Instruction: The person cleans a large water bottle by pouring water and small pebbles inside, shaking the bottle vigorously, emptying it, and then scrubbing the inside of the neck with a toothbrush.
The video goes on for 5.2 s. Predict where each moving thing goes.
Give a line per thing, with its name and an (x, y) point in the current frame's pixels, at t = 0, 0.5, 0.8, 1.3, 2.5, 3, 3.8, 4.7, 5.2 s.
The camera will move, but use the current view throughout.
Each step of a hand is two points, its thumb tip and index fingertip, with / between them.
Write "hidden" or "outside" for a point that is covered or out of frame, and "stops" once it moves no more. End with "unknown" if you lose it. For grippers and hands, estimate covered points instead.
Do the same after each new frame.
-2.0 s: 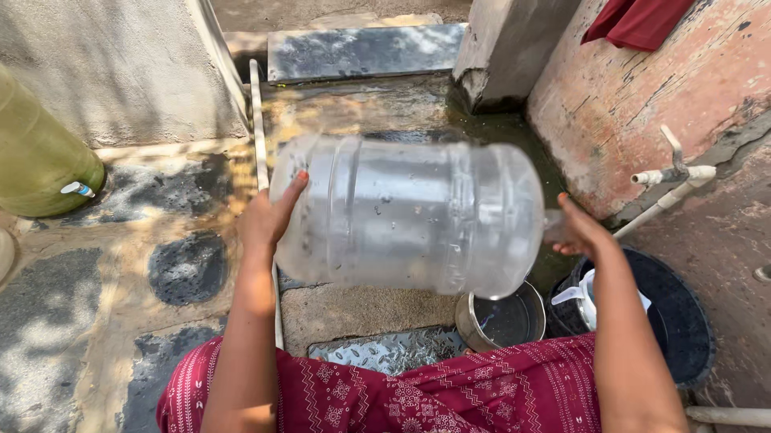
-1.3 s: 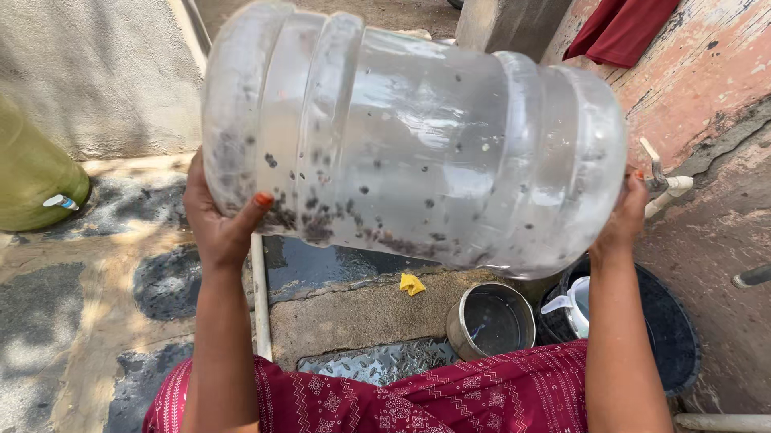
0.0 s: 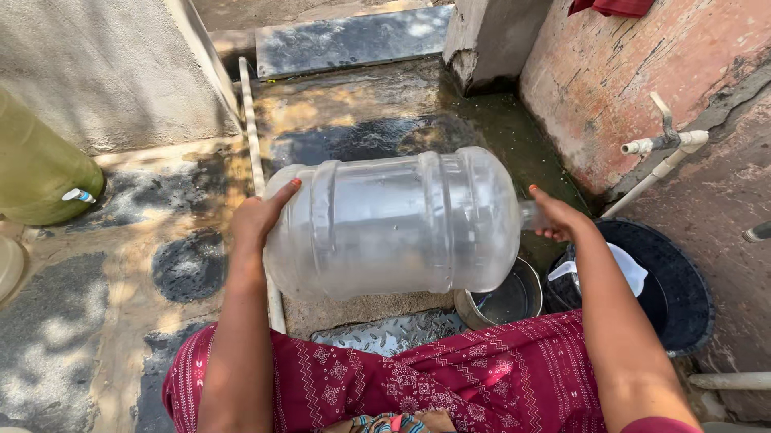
large clear plastic water bottle: (395, 225) (396, 134) (388, 184) (394, 120) (419, 119) (355, 141) (397, 205) (386, 207) (427, 120)
left hand: (299, 185)/(273, 210) (230, 230)/(175, 182) (270, 179)/(256, 182) (188, 237)/(149, 158) (273, 176)/(211, 93) (193, 167)/(182, 151) (274, 173)/(263, 187) (274, 187)/(251, 192) (280, 215)/(213, 145)
right hand: (531, 186)/(537, 227) (650, 148)/(615, 130) (555, 164)/(540, 181) (656, 130)/(613, 126) (625, 123)/(585, 127) (589, 143)/(562, 152) (552, 170)/(539, 191) (539, 169)/(532, 199) (645, 131)/(597, 141)

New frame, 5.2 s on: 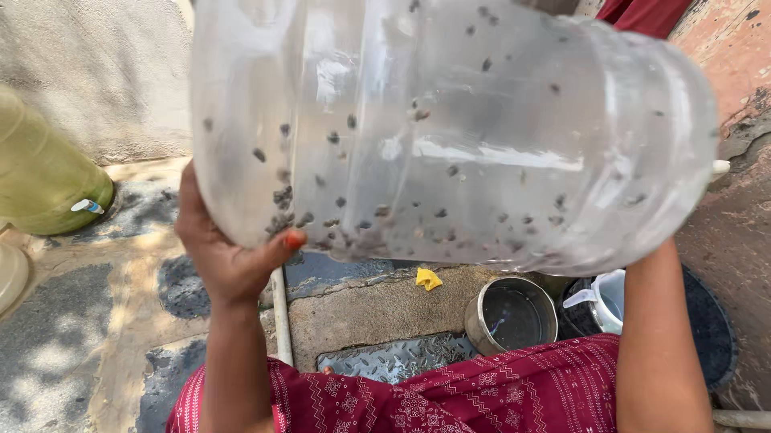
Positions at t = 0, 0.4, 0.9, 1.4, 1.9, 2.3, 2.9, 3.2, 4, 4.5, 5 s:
large clear plastic water bottle: (446, 132) (405, 213) (436, 135) (402, 143) (401, 163) (380, 153) (410, 194) (403, 160) (400, 229) (423, 157) (397, 199)
left hand: (294, 231)/(227, 154) (296, 189)/(271, 193) (273, 243)/(192, 149) (221, 181)/(218, 147) (285, 175)/(241, 155) (223, 183)/(209, 154) (293, 168)/(271, 170) (245, 174)/(241, 161) (301, 195)/(267, 214) (278, 245)/(172, 153) (287, 185)/(250, 181)
right hand: (669, 151)/(616, 158) (564, 184)/(554, 207) (655, 154)/(605, 158) (616, 149)/(592, 155) (585, 171)/(562, 173) (591, 161)/(566, 162) (572, 189)/(551, 221) (603, 165)/(576, 163) (549, 193)/(540, 220) (661, 147)/(619, 126) (562, 178)/(545, 203)

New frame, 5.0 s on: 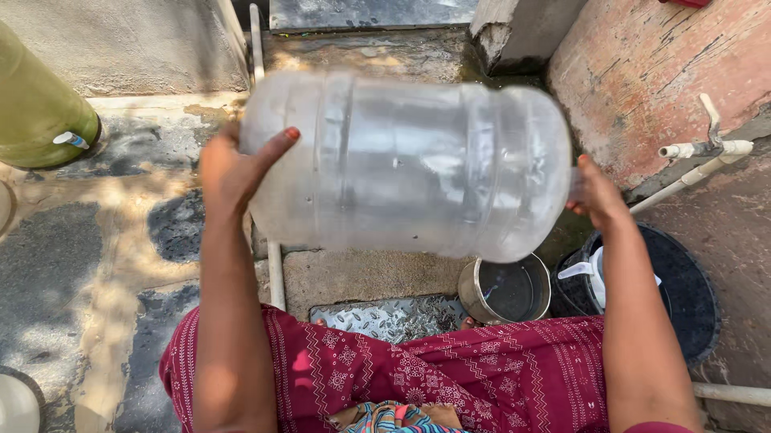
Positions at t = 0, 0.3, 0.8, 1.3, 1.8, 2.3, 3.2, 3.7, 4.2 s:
large clear plastic water bottle: (407, 166) (421, 125) (404, 212) (434, 114) (415, 165) (433, 115) (537, 162) (570, 164) (606, 164)
left hand: (291, 143)/(251, 137) (215, 211)/(138, 90) (309, 154)/(269, 171) (254, 199)/(200, 94) (292, 136)/(273, 136) (296, 142)/(226, 73) (573, 235)/(543, 48) unknown
right hand: (583, 154)/(561, 179) (712, 132)/(658, 107) (554, 182)/(541, 206) (684, 137)/(649, 122) (597, 152)/(579, 163) (655, 138)/(618, 135) (569, 181)/(533, 173) (521, 205)/(492, 196) (522, 208)/(492, 193)

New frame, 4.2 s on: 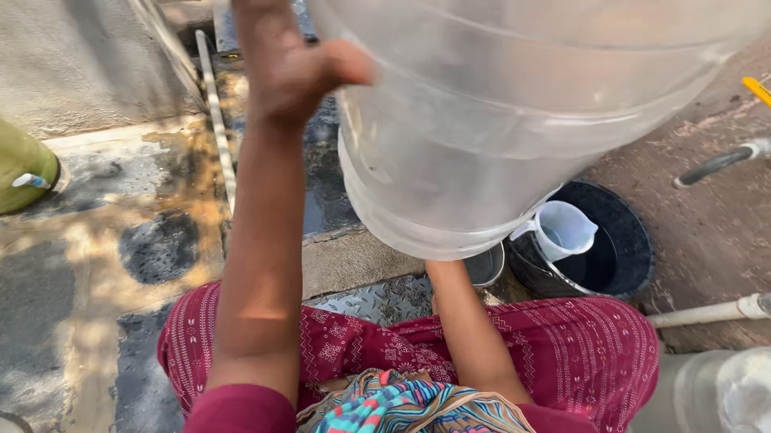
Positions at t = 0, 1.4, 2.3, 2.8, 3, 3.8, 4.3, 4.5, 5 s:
large clear plastic water bottle: (500, 108) (644, 157) (559, 84) (550, 88) (558, 84) (540, 108) (595, 91) (601, 79) (585, 123)
left hand: (322, 81)/outside (510, 215)/(500, 196) (526, 188)/(510, 172) (522, 188)/(506, 174) (522, 190)/(506, 176) (525, 185)/(512, 171) (536, 186)/(522, 174) (540, 176)/(526, 164) (528, 196)/(514, 187)
right hand: (453, 164)/(428, 155) (516, 206)/(501, 196) (531, 181)/(517, 170) (524, 180)/(514, 168) (520, 182)/(512, 172) (495, 208)/(500, 201) (542, 173)/(529, 161) (543, 165)/(529, 154) (533, 173)/(520, 162)

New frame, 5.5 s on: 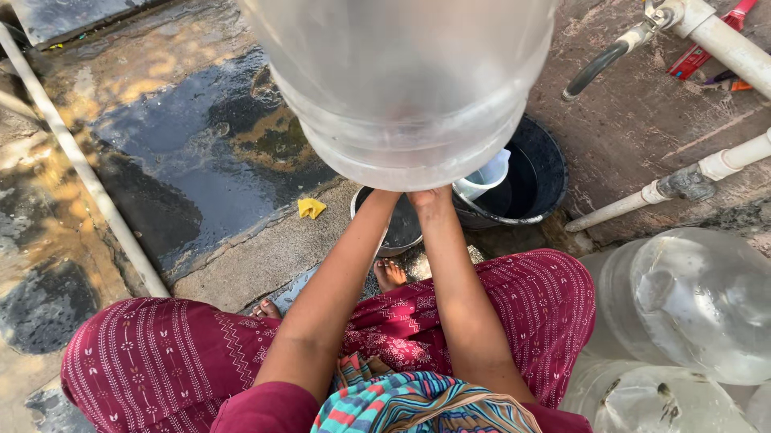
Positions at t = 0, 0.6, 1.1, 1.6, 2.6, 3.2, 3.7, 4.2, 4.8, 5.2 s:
large clear plastic water bottle: (398, 78) (166, 113) (233, 169) (186, 182) (213, 168) (205, 167) (205, 173) (226, 194) (231, 194) (233, 193)
white plastic measuring jug: (484, 176) (484, 176) (484, 176) (484, 176) (488, 149) (490, 163) (488, 139) (303, 85) (136, 77) (99, 60)
left hand: (423, 142)/(409, 136) (222, 83)/(256, 82) (191, 132)/(244, 105) (122, 155)/(219, 124) (195, 130)/(152, 119) (186, 134)/(152, 127) (206, 133)/(172, 123) (228, 142)/(197, 110) (237, 147)/(214, 125) (241, 147)/(208, 122)
right hand: (435, 138)/(421, 129) (403, 193)/(400, 171) (391, 184)/(402, 191) outside (492, 172)/(502, 170) (472, 183)/(475, 184) (485, 156)/(503, 154) (373, 114)/(390, 96) (253, 112)/(265, 83) (232, 102)/(241, 69)

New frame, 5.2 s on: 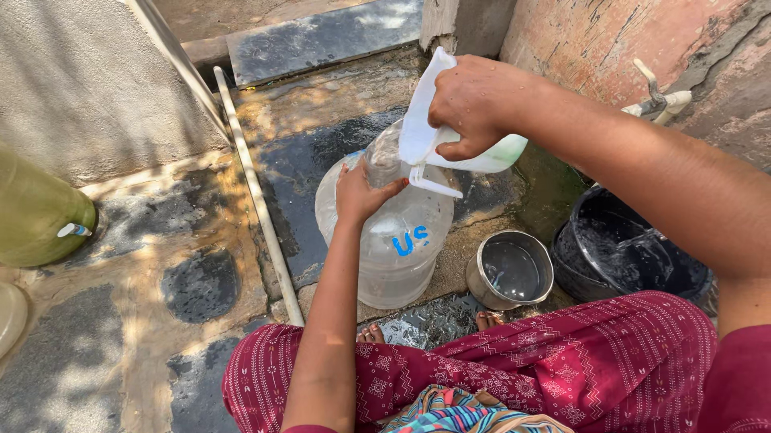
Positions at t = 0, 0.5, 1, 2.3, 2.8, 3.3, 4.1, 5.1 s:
large clear plastic water bottle: (384, 223) (386, 219) (378, 216) (409, 172) (389, 139) (424, 119) (381, 122) (370, 174)
white plastic measuring jug: (455, 123) (452, 118) (493, 129) (528, 200) stops
left hand: (407, 186)/(381, 160) (408, 185)/(384, 162) (397, 185)/(374, 170) (328, 258)/(344, 251) (283, 259)/(292, 242) (275, 149)/(277, 136) (251, 135)/(238, 108) (284, 137)/(250, 132)
right hand: (444, 152)/(456, 127) (439, 160)/(452, 132) (522, 159)/(525, 154) (454, 65)/(464, 44) (488, 41)/outside (613, 122)/(582, 120) (559, 151)/(539, 146) (498, 212)/(481, 210)

